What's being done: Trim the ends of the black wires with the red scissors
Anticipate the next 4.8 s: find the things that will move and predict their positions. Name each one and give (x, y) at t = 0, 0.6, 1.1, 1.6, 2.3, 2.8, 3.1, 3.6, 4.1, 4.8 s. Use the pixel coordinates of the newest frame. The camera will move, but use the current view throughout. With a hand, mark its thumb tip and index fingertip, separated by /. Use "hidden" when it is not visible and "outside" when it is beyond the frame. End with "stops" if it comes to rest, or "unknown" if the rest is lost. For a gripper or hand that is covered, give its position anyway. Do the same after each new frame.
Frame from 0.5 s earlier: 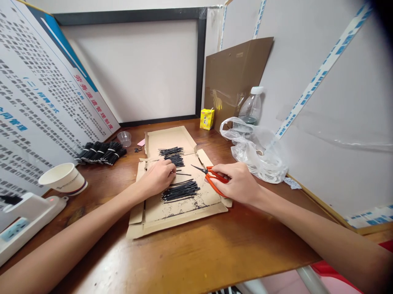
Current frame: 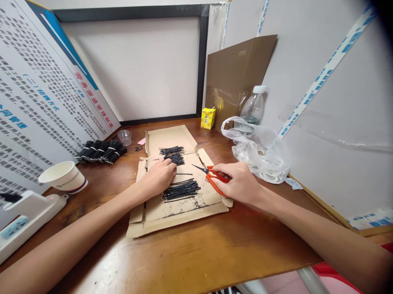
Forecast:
short black wire: (184, 174) (184, 174) (182, 171) (179, 169) (185, 170) (185, 168) (186, 169) (178, 169) hidden hidden
left hand: (174, 170)/(175, 173) (178, 173)/(177, 175) (175, 171)/(177, 175) (180, 170)/(182, 173) (189, 173)/(188, 176) (189, 173)/(189, 176) (190, 174)/(189, 176) (176, 169)/(179, 169) (172, 170)/(178, 172) (180, 177)/(178, 183)

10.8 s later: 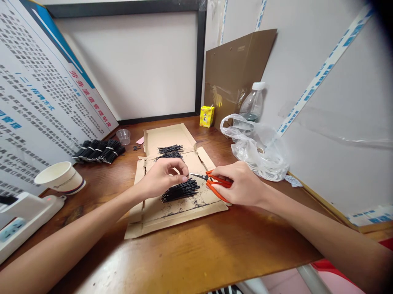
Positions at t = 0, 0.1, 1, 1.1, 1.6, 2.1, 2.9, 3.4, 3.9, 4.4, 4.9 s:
red-handled scissors: (211, 180) (210, 180) (212, 174) (212, 174) (211, 174) (212, 174) (215, 172) (212, 173) (209, 172) (211, 173) (213, 172)
short black wire: (182, 173) (182, 173) (174, 172) (174, 168) (173, 167) hidden hidden hidden hidden hidden hidden
short black wire: hidden hidden hidden hidden hidden hidden hidden hidden hidden (183, 184) (180, 171)
left hand: (188, 178)/(186, 177) (188, 179)/(186, 178) (173, 168)/(175, 173) (170, 166)/(176, 165) (169, 166)/(173, 171) (167, 172)/(180, 169) unknown
right hand: (212, 182)/(211, 183) (212, 182)/(211, 183) (214, 175)/(213, 177) (214, 175)/(213, 177) (213, 174)/(214, 178) (213, 174)/(214, 178) (214, 173)/(214, 175) (213, 173)/(214, 177) (212, 172)/(214, 177) (212, 173)/(220, 179) (214, 174)/(216, 174)

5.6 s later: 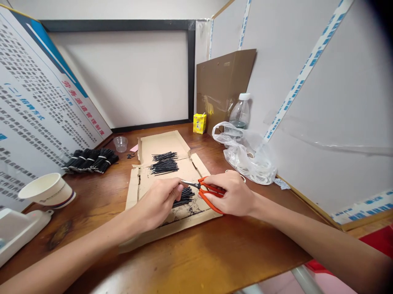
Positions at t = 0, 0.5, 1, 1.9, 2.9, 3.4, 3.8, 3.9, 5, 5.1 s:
red-handled scissors: (204, 188) (205, 183) (205, 181) stops
short black wire: (179, 182) (171, 172) (168, 175) hidden hidden hidden hidden hidden hidden hidden
short black wire: hidden hidden hidden (180, 190) (180, 175) (180, 174) (180, 175) (180, 175) (170, 176) (171, 176)
left hand: (181, 185)/(177, 201) (172, 175)/(173, 175) (167, 175)/(169, 179) (180, 192)/(178, 197) (181, 178)/(183, 183) (182, 177)/(184, 182) (183, 177)/(185, 183) (183, 177)/(185, 182) (170, 175)/(172, 177) (170, 175)/(172, 178)
right hand: (205, 190)/(202, 190) (207, 183)/(205, 186) (207, 181)/(205, 182) (207, 182)/(204, 182) (208, 183)/(207, 184) (209, 183)/(207, 184) (208, 184)/(208, 185) (208, 184)/(209, 186) (209, 181)/(209, 183) (209, 181)/(208, 183)

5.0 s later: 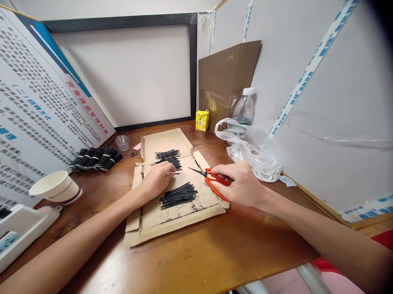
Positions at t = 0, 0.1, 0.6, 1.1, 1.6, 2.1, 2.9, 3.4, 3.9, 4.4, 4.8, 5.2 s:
short black wire: hidden hidden hidden (181, 187) (182, 172) (183, 174) (184, 175) (184, 175) (183, 174) (178, 173) (173, 172) hidden
left hand: (173, 173)/(174, 175) (173, 173)/(175, 176) (175, 180)/(179, 183) (181, 188)/(180, 192) (184, 176)/(187, 181) (184, 178)/(186, 184) (183, 176)/(187, 185) (184, 176)/(188, 185) (184, 177)/(187, 184) (180, 174)/(185, 178) (171, 172)/(172, 176) (170, 172)/(172, 177)

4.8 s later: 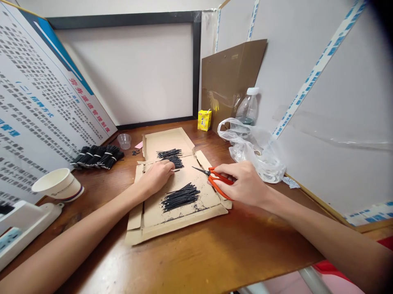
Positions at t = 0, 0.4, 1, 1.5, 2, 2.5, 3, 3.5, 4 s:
short black wire: hidden hidden (184, 187) (187, 179) (186, 170) stops
left hand: (173, 171)/(173, 175) (172, 171)/(174, 176) (183, 187)/(183, 191) (184, 179)/(184, 184) (186, 173)/(189, 180) (188, 176)/(188, 182) stops

